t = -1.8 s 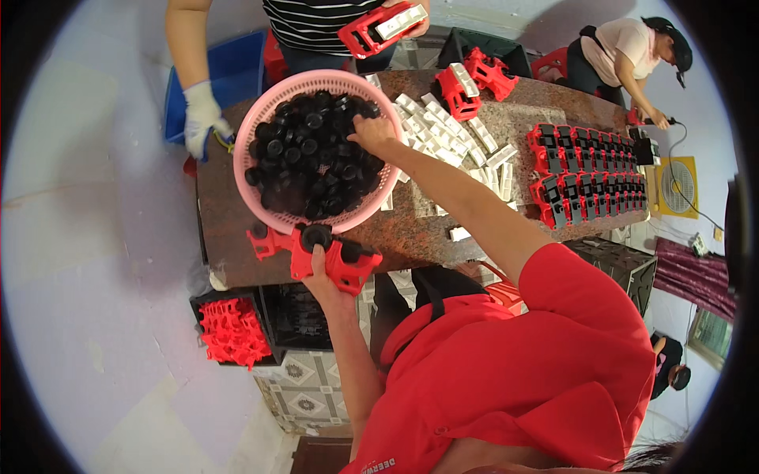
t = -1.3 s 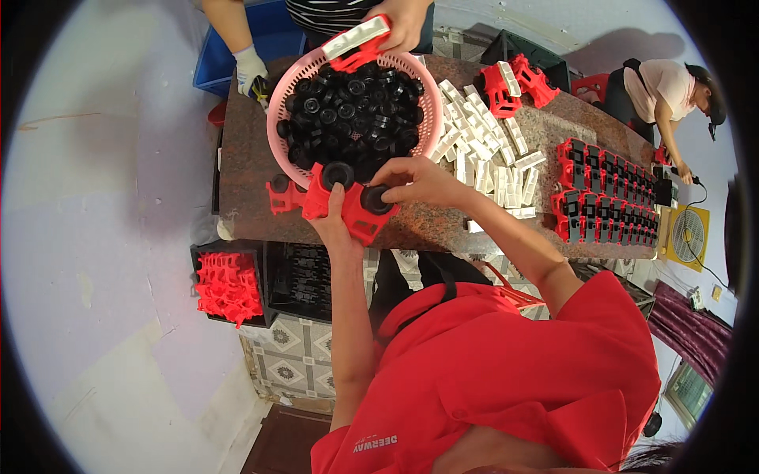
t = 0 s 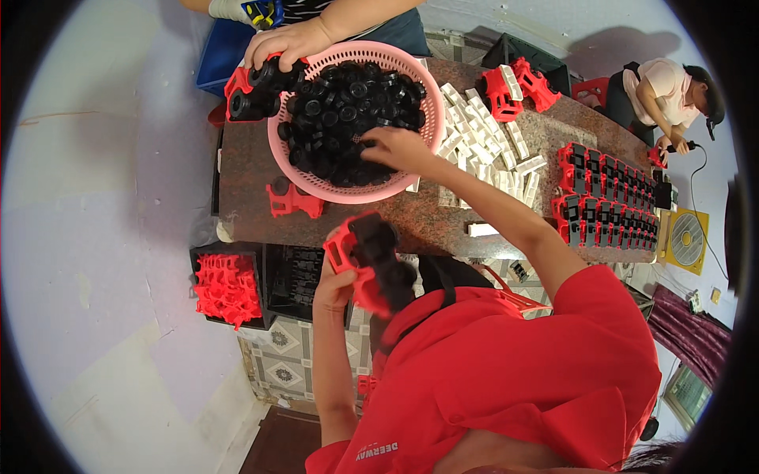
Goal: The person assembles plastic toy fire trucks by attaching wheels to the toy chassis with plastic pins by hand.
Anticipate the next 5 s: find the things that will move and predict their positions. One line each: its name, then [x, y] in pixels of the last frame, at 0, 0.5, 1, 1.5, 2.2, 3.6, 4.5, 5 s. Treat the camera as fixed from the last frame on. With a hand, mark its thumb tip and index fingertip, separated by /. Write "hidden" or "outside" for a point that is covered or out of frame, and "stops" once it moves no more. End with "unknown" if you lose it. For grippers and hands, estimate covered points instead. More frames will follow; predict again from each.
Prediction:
red toy fire truck: [370, 261] [366, 235] [371, 239] [379, 247] [355, 223] [335, 138] [344, 128] [344, 128]
red toy fire truck: [535, 85] [535, 85] [535, 85] [535, 85] [535, 85] [529, 85] [376, 228] [355, 230]
black toy wheel: [366, 145] [374, 195] [370, 212] [376, 222] [346, 196] hidden hidden hidden
left hand: [355, 276]/[347, 230] [356, 221]/[332, 216] [373, 227]/[340, 217] [370, 232]/[350, 224] [345, 204]/[321, 206] [349, 133]/[315, 142] [363, 232]/[342, 212] [340, 219]/[334, 206]
right hand: [368, 172]/[365, 150] [381, 192]/[371, 175] [381, 219]/[370, 192] [378, 174]/[378, 164] [385, 212]/[383, 201] [530, 103]/[554, 81] [407, 146]/[408, 133] [392, 127]/[398, 111]

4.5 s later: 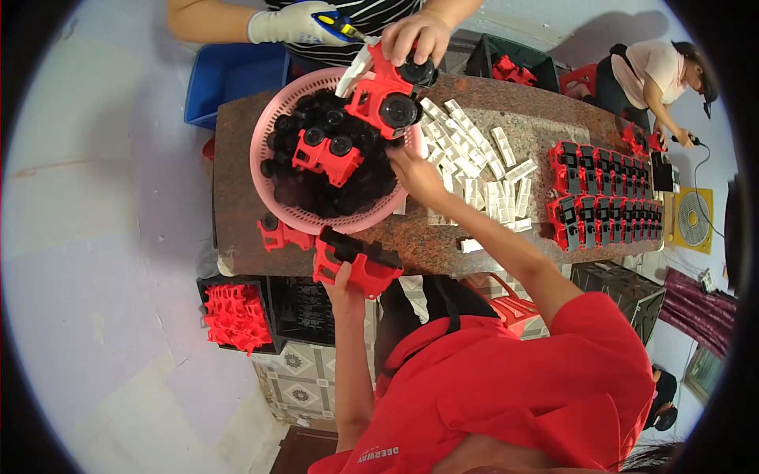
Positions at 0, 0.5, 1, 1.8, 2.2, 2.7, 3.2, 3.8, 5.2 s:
red toy fire truck: [356, 263] [332, 269] [350, 277] [362, 283] [377, 273] [338, 257] [346, 250] [326, 260] [337, 256]
black toy wheel: hidden [380, 144] [362, 234] [376, 242] [379, 241] [334, 221] [346, 209] hidden hidden
black toy wheel: hidden hidden hidden hidden hidden [385, 150] [382, 235] [393, 250] hidden
left hand: [351, 261]/[331, 242] [328, 250]/[322, 235] [347, 240]/[338, 227] [376, 253]/[340, 235] [376, 252]/[348, 241] [332, 232]/[315, 227] [349, 231]/[314, 223] [333, 276]/[296, 239] [349, 240]/[329, 223]
right hand: [392, 167]/[392, 154] [375, 149]/[380, 132] [378, 234]/[367, 232] [376, 237]/[362, 202] [376, 193]/[371, 180] [384, 149]/[388, 140] [379, 236]/[372, 215] [387, 263]/[350, 225] [367, 227]/[367, 211]

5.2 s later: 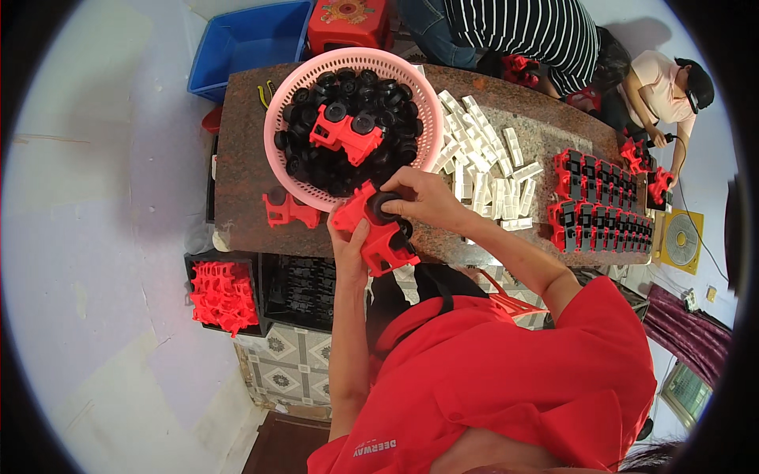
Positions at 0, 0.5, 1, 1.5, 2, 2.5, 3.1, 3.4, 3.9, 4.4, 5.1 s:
red toy fire truck: [346, 134] [346, 134] [346, 134] [346, 134] [346, 134] [346, 134] [346, 134] [346, 134] [346, 134] [337, 129] [218, 151]
red toy fire truck: [375, 229] [376, 230] [382, 241] [356, 228] [354, 224] [344, 212] [345, 224] [351, 230] [325, 248] [229, 197] [248, 203]
black toy wheel: [383, 206] [384, 207] [387, 221] [342, 205] [341, 196] [332, 184] [339, 194] [346, 201] [313, 225] [214, 181] [235, 192]
black toy wheel: hidden hidden hidden hidden hidden [371, 190] [374, 223] [377, 234] [349, 246] [242, 184] [259, 194]
left hand: [365, 221]/[342, 202] [373, 217]/[341, 204] [388, 234]/[353, 212] [339, 214]/[327, 201] [342, 205]/[322, 196] [329, 193]/[311, 185] [336, 204]/[315, 202] [346, 216]/[321, 208] [345, 255]/[304, 238] [241, 189]/[214, 196] [260, 195]/[241, 208]
right hand: [387, 208]/[387, 192] [388, 205]/[392, 192] [386, 218]/[373, 189] [370, 82]/[366, 70] [355, 91]/[355, 73] [379, 182]/[368, 169] [385, 218]/[373, 205] [380, 233]/[370, 198] [355, 260]/[332, 220] [345, 156]/[347, 104] [237, 161]/[231, 126]

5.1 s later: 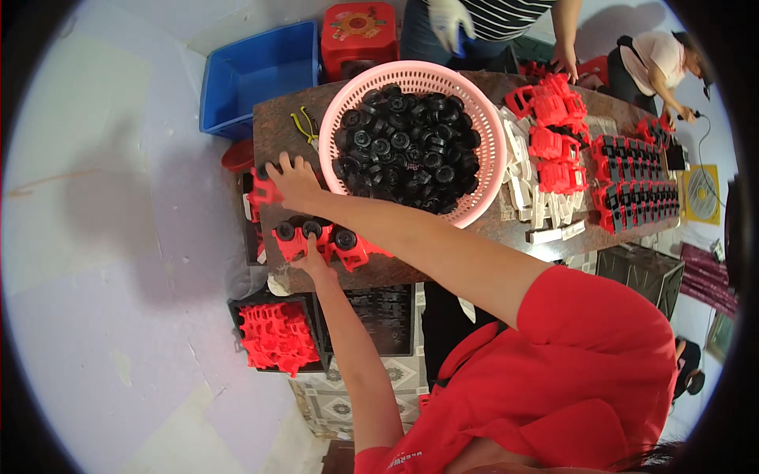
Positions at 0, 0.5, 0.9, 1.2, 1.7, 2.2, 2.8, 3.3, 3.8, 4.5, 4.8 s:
red toy fire truck: [264, 190] [301, 187] stops
red toy fire truck: [553, 145] [553, 145] [541, 144] [563, 153] [497, 229] [468, 260] [491, 259] [473, 286] [436, 268] [475, 261] [487, 275]
black toy wheel: hidden hidden hidden hidden hidden hidden [490, 232] [462, 265] [411, 241] [451, 234] [462, 252]
black toy wheel: hidden hidden hidden hidden hidden hidden hidden hidden [446, 181] [494, 251] [504, 266]
left hand: [315, 230]/[292, 247] [307, 238]/[276, 256] [488, 217]/[467, 198] [535, 195]/[518, 182] [485, 229]/[480, 217] [456, 263]/[419, 245] [489, 248]/[431, 233] [468, 274]/[428, 265] [415, 252]/[396, 246] [482, 259]/[435, 250] [501, 275]/[439, 266]
right hand: [286, 197]/[273, 159] [419, 194]/[420, 181] [541, 159]/[550, 131] [571, 156]/[569, 151] [529, 227]/[527, 220] [430, 142]/[431, 130] [499, 231]/[482, 211] [444, 213]/[436, 209] [450, 181]/[448, 167] [499, 252]/[471, 228] [510, 271]/[473, 242]

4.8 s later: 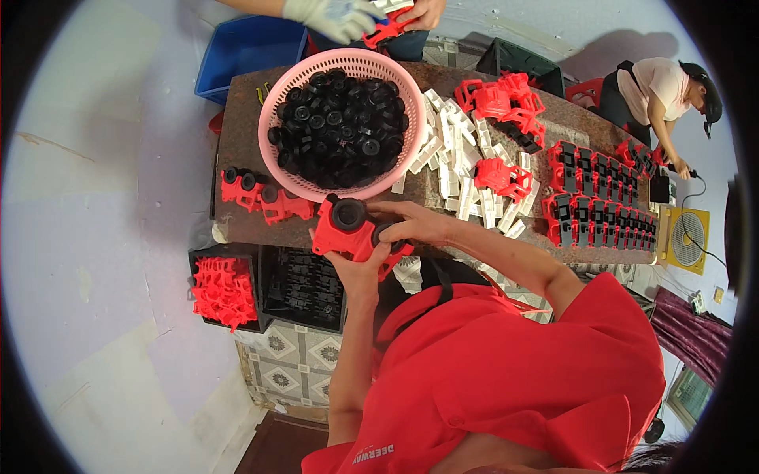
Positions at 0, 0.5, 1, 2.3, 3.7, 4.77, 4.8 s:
red toy fire truck: [359, 237] [366, 284] [353, 236] [333, 218] [239, 216] [249, 173] [249, 173]
red toy fire truck: [503, 178] [503, 178] [503, 178] [503, 178] [502, 178] [342, 224] [342, 223]
black toy wheel: hidden hidden [356, 166] [320, 195] hidden hidden hidden
left hand: [383, 244]/[327, 224] [345, 288]/[352, 243] [342, 228]/[320, 223] [319, 202]/[304, 206] [240, 211]/[231, 222] [327, 226]/[333, 212] [325, 229]/[331, 214]
right hand: [385, 239]/[364, 209] [371, 240]/[346, 232] [357, 169]/[356, 153] [368, 147]/[364, 134] [469, 204]/[481, 187] [371, 130]/[375, 127] [371, 130]/[375, 126]

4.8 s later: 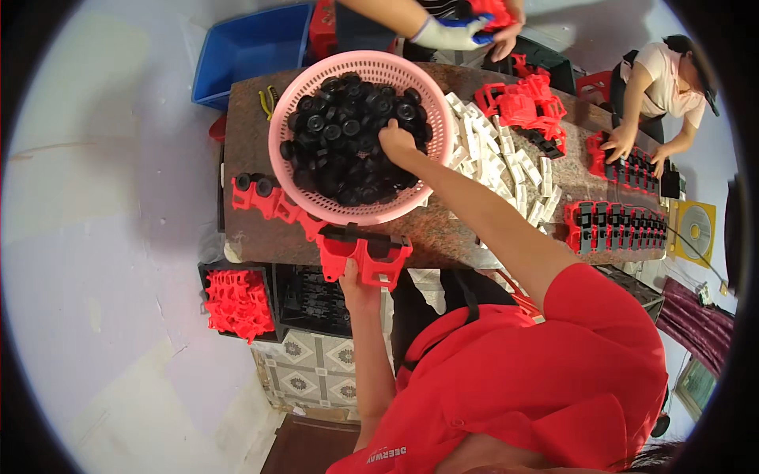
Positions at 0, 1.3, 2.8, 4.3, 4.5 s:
red toy fire truck: [363, 255] [394, 286] [382, 262] [389, 268] [395, 277]
black toy wheel: hidden [394, 248] [362, 218] hidden hidden
left hand: [345, 261]/[347, 241] [392, 260]/[352, 250] [404, 250]/[345, 232] [391, 243]/[354, 236] [397, 257]/[362, 245]
right hand: [377, 144]/[381, 139] [386, 252]/[373, 226] [398, 241]/[383, 208] [394, 234]/[387, 207] [393, 252]/[374, 221]

